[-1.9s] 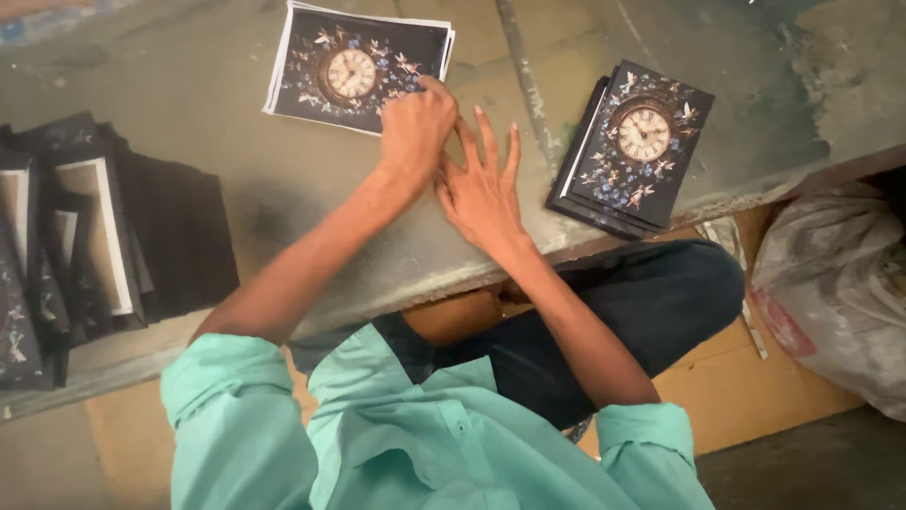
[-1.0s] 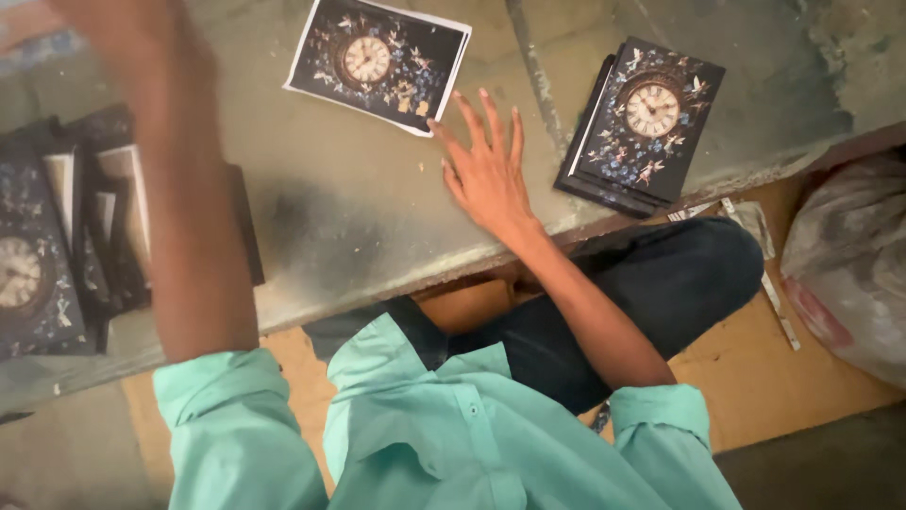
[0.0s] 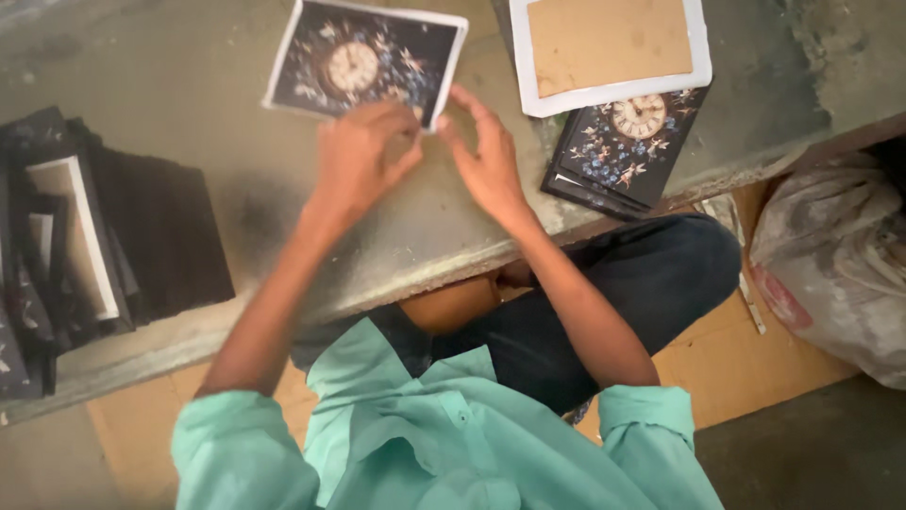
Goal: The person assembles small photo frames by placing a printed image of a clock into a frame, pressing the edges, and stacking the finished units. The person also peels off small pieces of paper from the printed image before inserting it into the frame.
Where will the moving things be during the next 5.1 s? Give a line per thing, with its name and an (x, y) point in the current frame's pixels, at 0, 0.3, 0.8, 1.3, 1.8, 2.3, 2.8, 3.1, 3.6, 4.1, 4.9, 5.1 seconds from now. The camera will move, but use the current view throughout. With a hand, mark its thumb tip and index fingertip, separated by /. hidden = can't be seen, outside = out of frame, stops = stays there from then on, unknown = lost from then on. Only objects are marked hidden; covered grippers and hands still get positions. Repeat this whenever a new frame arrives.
clock-print paper cover with cardboard backing: (364, 65) (388, 115) (375, 114) (368, 129) (390, 145) (370, 131) (346, 124) (350, 124) (338, 123) (293, 120) (195, 104) (236, 96)
clock-print cover with torn tan patches: hidden hidden hidden hidden (463, 155) (460, 155) (452, 165) (451, 158) (434, 153) (412, 148) (454, 80) (441, 85)
left hand: (416, 149)/(411, 135) (446, 163)/(426, 134) (478, 151)/(455, 125) (460, 181)/(454, 157) (415, 140)/(409, 137) (469, 174)/(427, 125) (456, 188)/(421, 125) (431, 172)/(419, 121) (409, 166)/(378, 130) (361, 159)/(318, 137) (136, 113)/(70, 87) (224, 120)/(172, 98)
right hand: (441, 119)/(454, 87) (485, 84)/(467, 99) (491, 130)/(484, 138) (483, 159)/(478, 157) (494, 145)/(488, 143) (490, 158)/(482, 160) (471, 176)/(469, 173) (469, 171)/(467, 168) (478, 161)/(476, 161) (477, 152)/(477, 153) (557, 80)/(530, 66) (540, 76)/(505, 66)

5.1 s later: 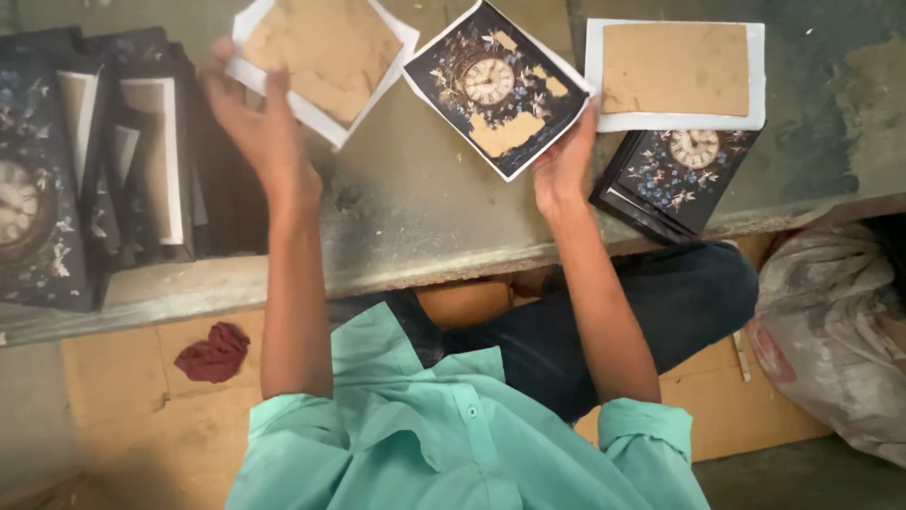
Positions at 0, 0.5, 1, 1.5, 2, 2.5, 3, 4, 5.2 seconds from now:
clock-print paper cover with cardboard backing: (324, 57) (270, 32) (332, 46) (433, 239) (437, 292) (427, 225) (418, 214) (423, 234) (422, 193)
clock-print cover with torn tan patches: (497, 89) (502, 39) (494, 29) (461, 84) stops
left hand: (286, 77)/(236, 43) (311, 72)/(315, 55) (396, 121)/(359, 55) (366, 187)/(380, 184) (430, 275)/(443, 232) (409, 215)/(393, 185) (364, 200)/(349, 186) (389, 236)/(413, 186) (386, 193)/(403, 165)
right hand: (598, 101)/(562, 85) (529, 61)/(589, 27) (466, 137)/(483, 84) (493, 219)/(479, 133) (474, 277)/(462, 239) (456, 208)/(452, 169) (436, 233)/(409, 207) (460, 226)/(470, 183) (463, 182)/(450, 160)

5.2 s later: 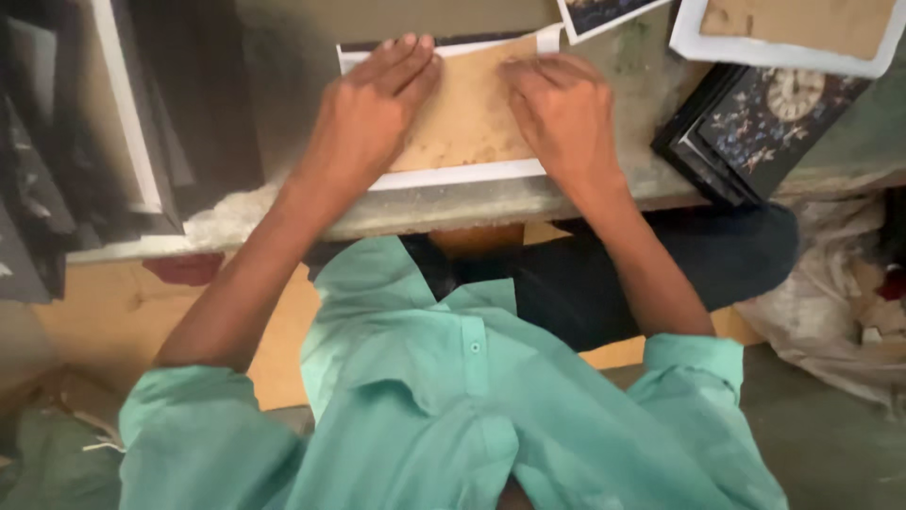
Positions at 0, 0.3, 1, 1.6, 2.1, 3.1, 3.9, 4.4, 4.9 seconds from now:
clock-print paper cover with cardboard backing: (456, 111) (464, 126) (465, 121) (466, 161) (467, 141) (471, 131) (469, 156) (473, 160) (463, 177)
left hand: (410, 105)/(436, 68) (413, 109)/(433, 76) (448, 102)/(434, 8) (392, 172)/(409, 71) (415, 118)/(440, 75) (450, 89)/(416, 76) (399, 68)/(443, 94) (429, 75)/(435, 72) (447, 151)/(454, 92)
right hand: (510, 101)/(498, 66) (482, 142)/(524, 49) (460, 163)/(509, 53) (527, 189)/(519, 169) (507, 111)/(504, 63) (459, 194)/(522, 64) (534, 81)/(516, 84) (514, 99)/(506, 68) (483, 138)/(502, 70)

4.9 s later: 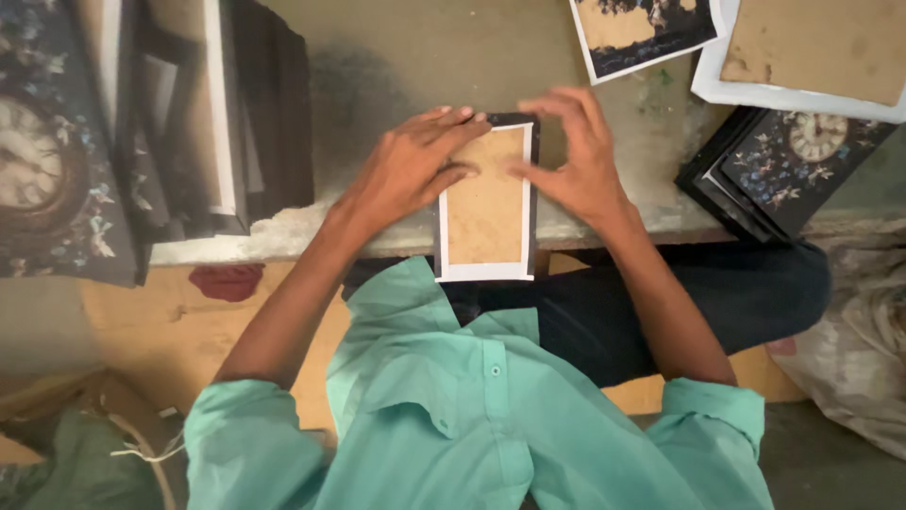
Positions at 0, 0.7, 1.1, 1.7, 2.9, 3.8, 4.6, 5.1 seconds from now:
left hand: (473, 173)/(482, 120) (502, 50)/outside (568, 17)/outside (493, 214)/(477, 143) (499, 256)/(491, 177) (491, 244)/(474, 168) (500, 275)/(465, 189) (498, 247)/(479, 164)
right hand: (507, 162)/(527, 102) (489, 183)/(504, 129) (484, 185)/(604, 86) (487, 227)/(527, 126) (482, 234)/(528, 126) (482, 237)/(533, 134) stops

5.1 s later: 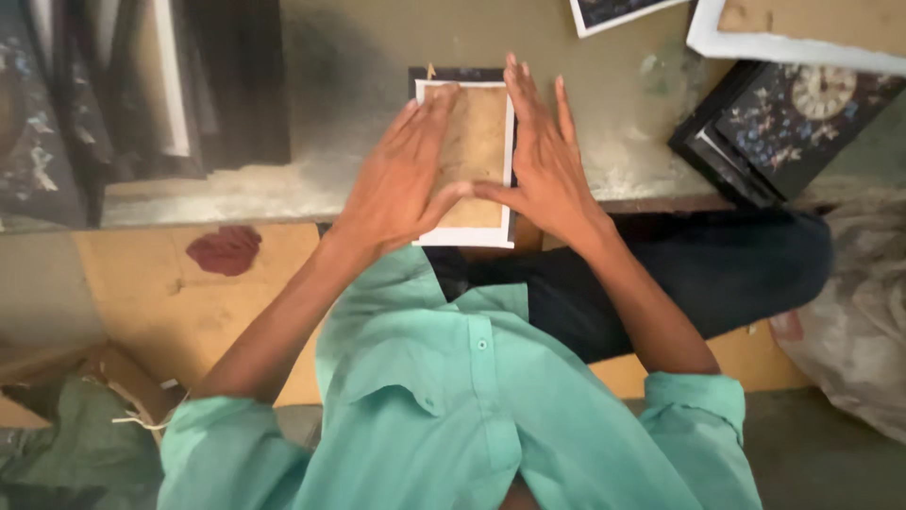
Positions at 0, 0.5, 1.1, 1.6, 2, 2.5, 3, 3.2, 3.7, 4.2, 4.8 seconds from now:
clock-print paper cover with cardboard backing: (464, 156) (463, 158) (460, 161) (456, 160) (460, 159) (462, 156) (459, 161) (468, 164) (497, 146) (439, 154) (439, 154)
left hand: (479, 203)/(455, 111) (497, 223)/(478, 128) (490, 205)/(459, 108) (488, 214)/(460, 118) (474, 224)/(451, 141) (449, 183)/(441, 112) (440, 170)/(456, 119) (440, 173)/(458, 123) (459, 177)/(475, 147) (465, 165)/(475, 130) (468, 157)/(468, 123)
right hand: (468, 190)/(514, 72) (464, 189)/(515, 62) (466, 199)/(516, 63) (463, 194)/(519, 60) (463, 197)/(520, 61) (475, 195)/(475, 155) (488, 164)/(496, 153) (491, 167)/(496, 154) (496, 159)/(496, 139) (498, 135)/(481, 115) (508, 132)/(491, 118)

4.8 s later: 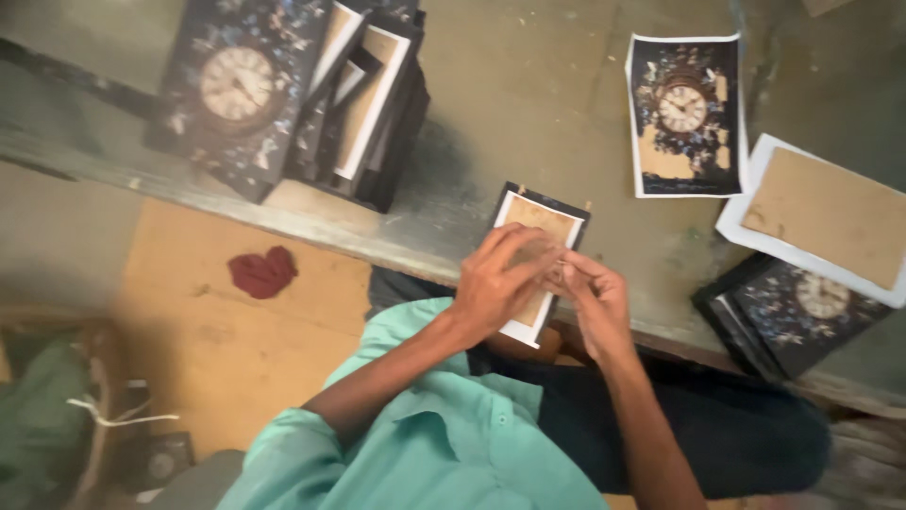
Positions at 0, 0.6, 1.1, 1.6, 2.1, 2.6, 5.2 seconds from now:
clock-print paper cover with cardboard backing: (532, 264) (532, 264) (532, 264) (539, 270) (540, 257) (567, 244) hidden
left hand: (548, 276)/(560, 252) (556, 282)/(585, 260) (564, 241)/(565, 238) (567, 206)/(573, 177) (559, 204)/(547, 201) (488, 157)/(511, 189) unknown
right hand: (571, 269)/(559, 255) (576, 271)/(566, 271) (660, 275)/(635, 282) (534, 320)/(610, 225) (563, 284)/(596, 239) (601, 272)/(603, 260) (592, 253)/(596, 225)

